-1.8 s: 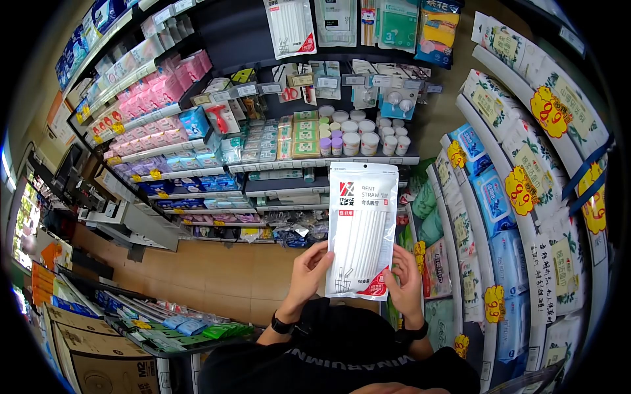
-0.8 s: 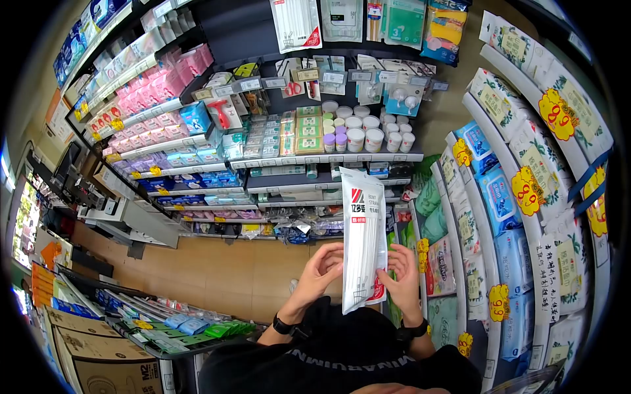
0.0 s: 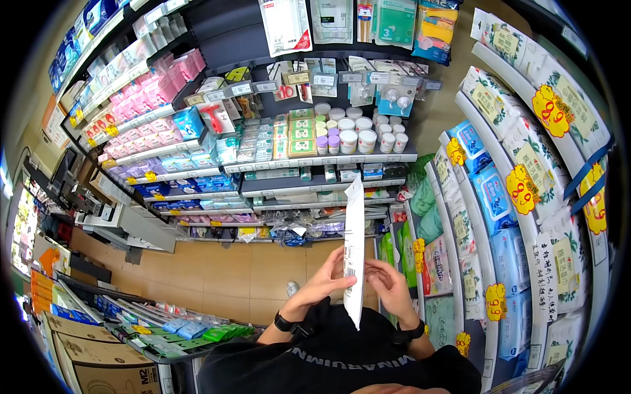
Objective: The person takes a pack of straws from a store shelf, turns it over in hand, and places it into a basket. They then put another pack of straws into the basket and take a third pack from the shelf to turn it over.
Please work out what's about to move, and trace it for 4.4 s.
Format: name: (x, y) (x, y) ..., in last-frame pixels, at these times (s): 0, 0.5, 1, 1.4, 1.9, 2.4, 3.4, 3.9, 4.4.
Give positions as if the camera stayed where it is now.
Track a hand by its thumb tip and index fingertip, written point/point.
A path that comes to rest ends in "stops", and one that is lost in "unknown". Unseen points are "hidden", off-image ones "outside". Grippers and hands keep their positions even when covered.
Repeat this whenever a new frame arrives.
white pack of bent straws: (354, 251) (366, 252) (367, 253) (361, 251) (359, 251) (359, 252) (360, 251) (358, 253) (363, 266)
left hand: (353, 278)/(349, 246) (353, 274)/(342, 245) (343, 266)/(339, 243) (335, 262)/(332, 244) (331, 261)/(329, 243) (330, 260)/(329, 243) (328, 261)/(330, 244) (335, 262)/(339, 248) (355, 274)/(352, 255)
right hand: (368, 280)/(366, 261) (384, 271)/(384, 253) (398, 262)/(393, 253) (394, 266)/(392, 251) (393, 268)/(391, 253) (393, 269)/(391, 252) (390, 272)/(391, 254) (381, 276)/(387, 259) (365, 286)/(367, 269)

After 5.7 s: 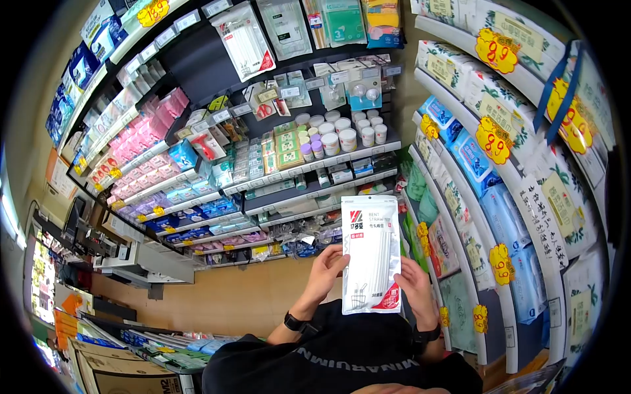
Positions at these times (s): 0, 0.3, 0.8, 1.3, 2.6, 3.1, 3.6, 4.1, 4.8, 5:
white pack of bent straws: (371, 254) (366, 268) (328, 316) (319, 373) outside hidden outside (508, 390) stops
left hand: (348, 257)/(350, 251) (340, 271)/(343, 263) (300, 324)/(304, 312) (293, 377)/(299, 367) outside unknown
right hand: (395, 276)/(395, 259) (390, 292)/(393, 269) (358, 340)/(360, 315) outside/(351, 377) unknown

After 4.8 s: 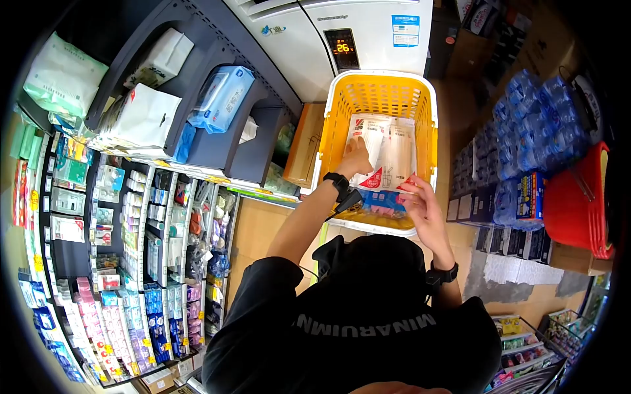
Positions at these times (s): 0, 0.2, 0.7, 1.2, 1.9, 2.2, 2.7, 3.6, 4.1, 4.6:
left hand: (372, 171)/(357, 138) (372, 170)/(357, 137) (184, 175)/(194, 143) (110, 328)/(88, 296) (109, 370)/(81, 339) (122, 350)/(108, 330) (173, 341)/(167, 333) (144, 317)/(142, 311) (125, 285)/(125, 280) (125, 277)/(126, 273)
right hand: (407, 203)/(412, 179) (406, 204)/(410, 180) (385, 211)/(385, 184) (322, 226)/(314, 198) (241, 264)/(228, 243) (206, 288)/(193, 268) (177, 323)/(164, 307) (137, 293)/(130, 284) (127, 263)/(124, 256) (128, 253)/(126, 248)

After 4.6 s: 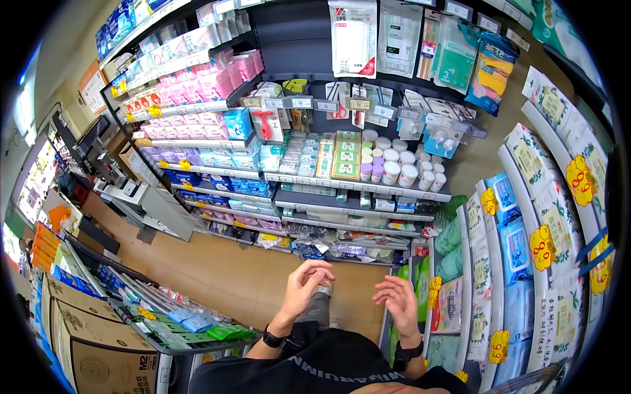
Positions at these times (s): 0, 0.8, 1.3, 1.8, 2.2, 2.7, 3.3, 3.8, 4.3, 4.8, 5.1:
white pack of bent straws: (353, 38) (353, 38) (353, 38) (354, 37) (355, 42) (354, 44) (352, 45) (353, 63) (344, 142) (335, 235) (342, 265)
left hand: (323, 272)/(329, 266) (314, 137)/(316, 130) (332, 78)/(326, 68) (340, 70)/(328, 63) (334, 65)/(330, 59) (332, 68)/(331, 59) (325, 74)/(326, 64) (325, 104)/(324, 87) (321, 171)/(321, 158) (312, 263)/(312, 248) (316, 288)/(317, 272)
right hand: (386, 301)/(388, 277) (379, 161)/(384, 142) (372, 79)/(380, 68) (368, 72)/(376, 66) (371, 73)/(371, 68) (374, 74)/(373, 69) (375, 82)/(374, 75) (376, 114)/(376, 105) (369, 198)/(367, 188) (358, 286)/(367, 263) (364, 313)/(375, 292)

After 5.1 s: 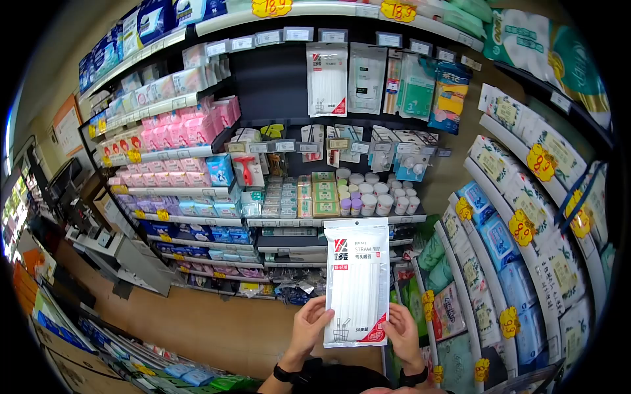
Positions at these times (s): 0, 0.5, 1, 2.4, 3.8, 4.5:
white pack of bent straws: (356, 284) (339, 289) (351, 288) (369, 286) (362, 298) (361, 292)
left hand: (332, 313)/(329, 299) (314, 314)/(313, 299) (326, 315)/(324, 300) (339, 315)/(336, 298) (349, 318)/(346, 300) (360, 313)/(338, 290)
right hand: (383, 324)/(387, 304) (366, 326)/(371, 306) (380, 321)/(382, 303) (391, 318)/(397, 295) (369, 323)/(374, 302) (373, 312)/(369, 297)

